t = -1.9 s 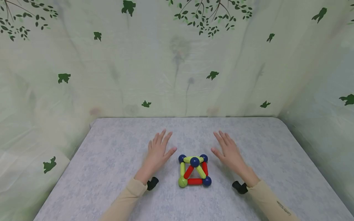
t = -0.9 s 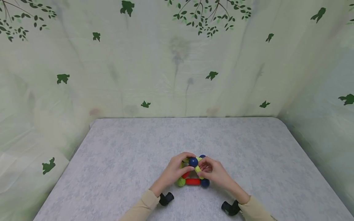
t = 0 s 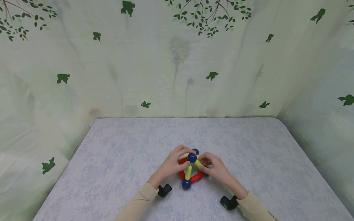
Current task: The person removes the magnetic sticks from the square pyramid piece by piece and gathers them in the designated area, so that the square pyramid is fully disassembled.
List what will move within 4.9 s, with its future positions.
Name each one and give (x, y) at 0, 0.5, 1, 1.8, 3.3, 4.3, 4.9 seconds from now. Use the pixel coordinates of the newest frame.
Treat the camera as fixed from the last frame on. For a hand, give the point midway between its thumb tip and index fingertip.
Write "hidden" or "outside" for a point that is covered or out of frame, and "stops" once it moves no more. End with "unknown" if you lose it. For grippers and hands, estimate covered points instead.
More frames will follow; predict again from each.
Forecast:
blue magnetic ball: (192, 158) (192, 155) (191, 157) (194, 155) (193, 151) (182, 132) (180, 134)
blue magnetic ball: (186, 184) (180, 179) (180, 178) hidden (181, 159) stops
blue magnetic ball: (206, 173) (203, 178) (203, 179) (183, 179) (180, 182) stops
blue magnetic ball: (195, 152) (200, 154) (202, 161) (205, 174) (204, 182) stops
green magnetic ball: hidden hidden hidden (199, 152) (204, 158) stops
lime green magnetic stick: (189, 173) (183, 171) (184, 171) (187, 158) hidden (186, 159) (186, 159)
lime green magnetic stick: (199, 164) (197, 166) (198, 170) (186, 168) (184, 172) stops
lime green magnetic stick: (190, 158) (198, 155) (198, 157) (199, 163) (199, 173) stops
red magnetic stick: (183, 161) (185, 156) (185, 156) hidden (198, 159) stops
red magnetic stick: (182, 176) (182, 169) (181, 162) (188, 153) hidden (191, 159) (191, 159)
red magnetic stick: (196, 177) (191, 178) (192, 179) hidden (180, 169) stops
lime green magnetic stick: hidden hidden (202, 167) (195, 175) (192, 182) stops
lime green magnetic stick: (185, 156) hidden hidden hidden (203, 169) stops
left hand: (188, 158) (189, 155) (189, 157) (191, 155) (189, 151) (178, 132) (176, 130)
right hand: (193, 164) (191, 167) (194, 156) (193, 162) (194, 159) stops

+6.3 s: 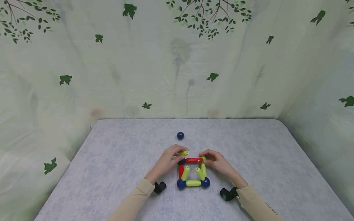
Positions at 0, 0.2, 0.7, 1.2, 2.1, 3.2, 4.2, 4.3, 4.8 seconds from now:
lime green magnetic stick: (183, 153) (175, 150) (155, 138) stops
lime green magnetic stick: (186, 173) (186, 173) (186, 173) (186, 173) (186, 173) (159, 149) (154, 142) stops
left hand: (181, 153) (173, 149) (152, 138) (151, 137) (179, 170) (155, 149) (149, 141) (151, 141) (188, 169)

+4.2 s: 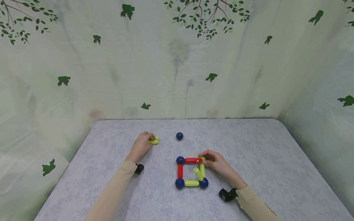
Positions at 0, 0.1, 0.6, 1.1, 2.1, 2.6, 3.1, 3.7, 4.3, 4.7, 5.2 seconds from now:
lime green magnetic stick: (199, 174) (199, 174) (199, 174) (196, 177) (153, 148) (153, 145) stops
red magnetic stick: (199, 161) (199, 161) (199, 161) (199, 161) (199, 161) (199, 161) (199, 161) (198, 161) (191, 160) (161, 149) (154, 148)
left hand: (148, 141) (150, 141) (187, 170) (189, 178) (148, 148) (147, 145) (170, 151) (193, 162) (182, 160) (154, 150) (145, 147)

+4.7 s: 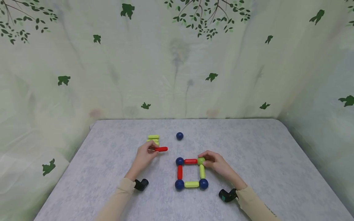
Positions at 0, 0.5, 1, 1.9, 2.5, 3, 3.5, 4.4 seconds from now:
blue magnetic ball: (180, 161) (180, 161) (180, 161) (180, 159) (180, 142) stops
red magnetic stick: (161, 149) (154, 148) stops
red magnetic stick: (190, 161) (190, 161) (190, 161) (190, 161) (190, 161) (190, 161) (192, 161) (165, 152)
left hand: (154, 150) (145, 147) (169, 157) (178, 160) (176, 142) (177, 140) (186, 161) (161, 153)

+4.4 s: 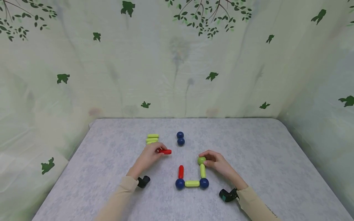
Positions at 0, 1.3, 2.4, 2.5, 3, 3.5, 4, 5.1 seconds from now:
blue magnetic ball: (180, 184) (180, 184) (180, 184) (180, 184) (180, 184) (180, 186) (180, 183) (172, 139)
red magnetic stick: (165, 152) (154, 151) stops
red magnetic stick: (181, 172) (181, 172) (162, 155) (158, 153) (154, 154) stops
left hand: (161, 153) (178, 170) (155, 155) (151, 154) (147, 154) (178, 186) (179, 185) (169, 138)

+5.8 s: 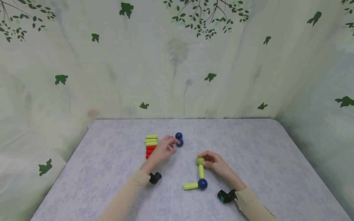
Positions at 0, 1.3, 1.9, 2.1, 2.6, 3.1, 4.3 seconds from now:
blue magnetic ball: (202, 184) (203, 184) (201, 184) (196, 184) (186, 174) (183, 170) (174, 146)
lime green magnetic stick: (191, 186) (165, 168) (153, 160) stops
left hand: (174, 148) (160, 168) (146, 160) (156, 162) (183, 175) (182, 169) (188, 165)

